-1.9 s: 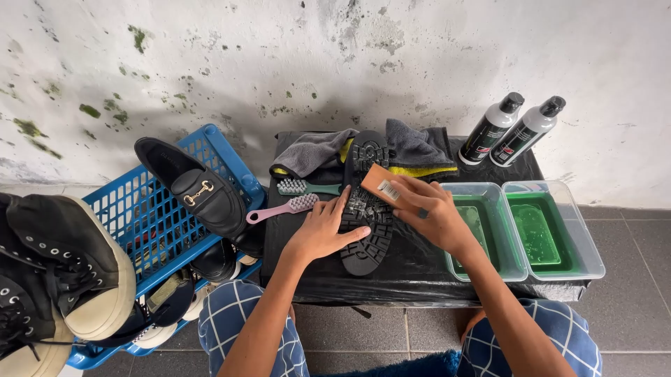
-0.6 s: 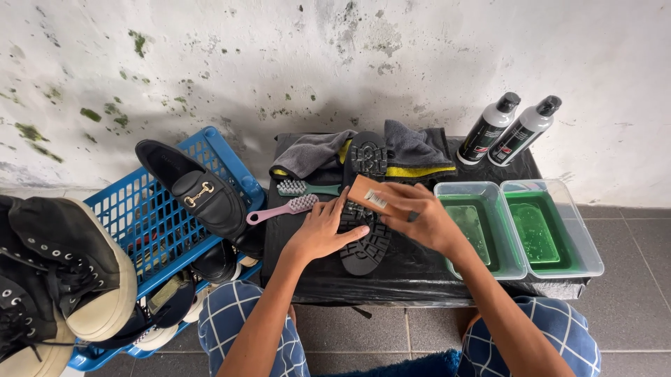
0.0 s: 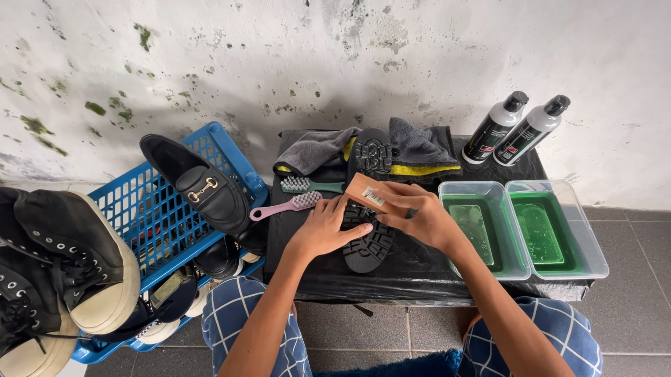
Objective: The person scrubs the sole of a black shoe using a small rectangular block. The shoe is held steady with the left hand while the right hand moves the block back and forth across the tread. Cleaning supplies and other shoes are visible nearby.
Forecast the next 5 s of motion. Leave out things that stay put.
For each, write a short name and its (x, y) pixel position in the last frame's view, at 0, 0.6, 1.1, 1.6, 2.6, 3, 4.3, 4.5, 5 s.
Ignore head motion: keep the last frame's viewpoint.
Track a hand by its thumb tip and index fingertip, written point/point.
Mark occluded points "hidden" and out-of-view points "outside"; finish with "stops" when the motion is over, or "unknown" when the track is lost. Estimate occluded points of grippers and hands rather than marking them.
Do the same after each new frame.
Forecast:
small rectangular wooden brush block: (374, 196) (376, 186) (375, 195) (385, 186) (379, 196) (389, 189) (384, 189) (387, 200) (394, 191)
right hand: (381, 214)/(375, 188) (384, 203)/(374, 187) (381, 213)/(373, 192) (390, 204)/(385, 179) (385, 211)/(382, 185) (394, 208)/(389, 181) (392, 208)/(387, 183) (394, 221)/(389, 191) (400, 213)/(394, 187)

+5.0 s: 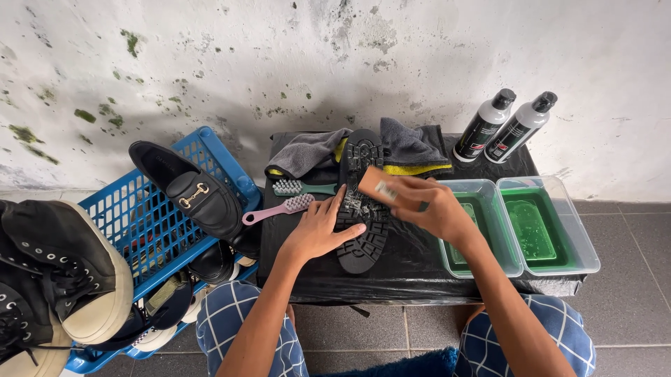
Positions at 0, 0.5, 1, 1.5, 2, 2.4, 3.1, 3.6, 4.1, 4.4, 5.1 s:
small rectangular wooden brush block: (387, 190) (397, 185) (398, 195) (397, 200) (396, 197) (393, 205) (383, 209) (381, 205) (375, 203) (369, 200) (367, 202)
right hand: (394, 211)/(387, 186) (406, 207)/(398, 181) (405, 216)/(395, 191) (405, 222)/(394, 196) (407, 216)/(397, 192) (404, 221)/(391, 200) (395, 226)/(383, 205) (392, 221)/(381, 202) (386, 218)/(377, 199) (375, 216)/(370, 194) (372, 222)/(366, 201)

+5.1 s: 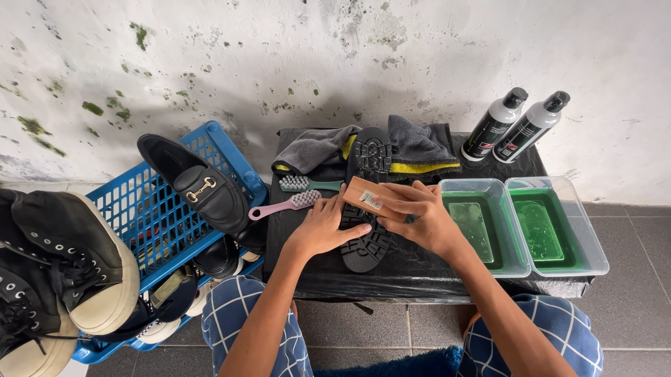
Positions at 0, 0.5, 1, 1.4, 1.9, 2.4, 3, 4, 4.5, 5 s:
small rectangular wooden brush block: (373, 199) (373, 203) (379, 198) (377, 198) (385, 192) (381, 197) (379, 189) (395, 192) (397, 190) (401, 198)
right hand: (378, 219)/(373, 198) (379, 220)/(373, 207) (384, 214)/(380, 203) (383, 215)/(377, 201) (391, 211)/(388, 193) (388, 215)/(381, 191) (386, 204)/(379, 193) (403, 211)/(395, 178) (403, 210)/(395, 179) (405, 215)/(400, 189)

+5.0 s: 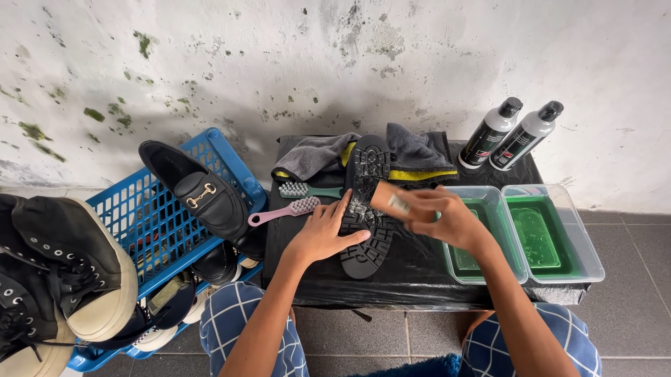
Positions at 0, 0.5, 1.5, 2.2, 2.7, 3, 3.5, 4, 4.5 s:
small rectangular wooden brush block: (399, 204) (403, 196) (392, 206) (395, 193) (381, 200) (376, 199) (379, 202) (398, 191) (387, 194)
right hand: (404, 221)/(399, 195) (407, 217)/(402, 190) (397, 223)/(390, 194) (401, 212)/(396, 190) (387, 215)/(382, 187) (382, 218)/(374, 192) (383, 216)/(376, 189) (404, 208)/(395, 194) (387, 215)/(384, 187)

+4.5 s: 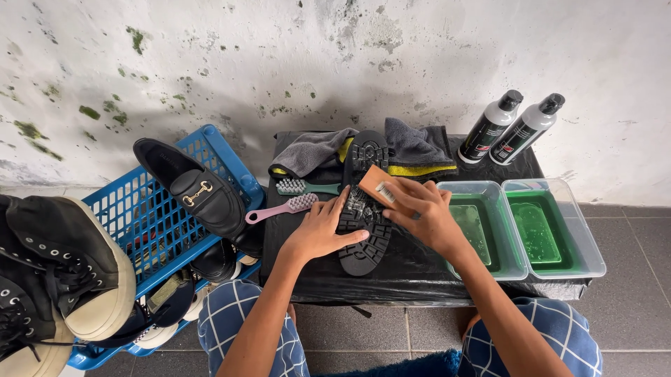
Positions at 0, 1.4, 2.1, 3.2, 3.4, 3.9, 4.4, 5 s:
right hand: (386, 212)/(383, 184) (389, 215)/(389, 180) (389, 221)/(387, 184) (389, 218)/(385, 182) (391, 209)/(388, 176) (381, 221)/(376, 185) (387, 205)/(383, 183) (398, 204)/(392, 190)

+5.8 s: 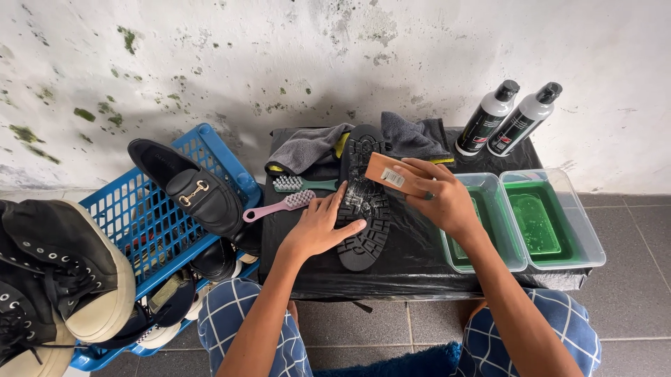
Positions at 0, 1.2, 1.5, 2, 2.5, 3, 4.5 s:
small rectangular wooden brush block: (394, 176) (402, 190) (401, 191) (391, 192) (388, 190) (384, 196) (377, 192)
right hand: (404, 196)/(399, 177) (412, 210)/(403, 180) (411, 212)/(403, 180) (401, 215)/(392, 184) (395, 214)/(388, 181) (394, 217)/(388, 184) (382, 215)/(377, 182)

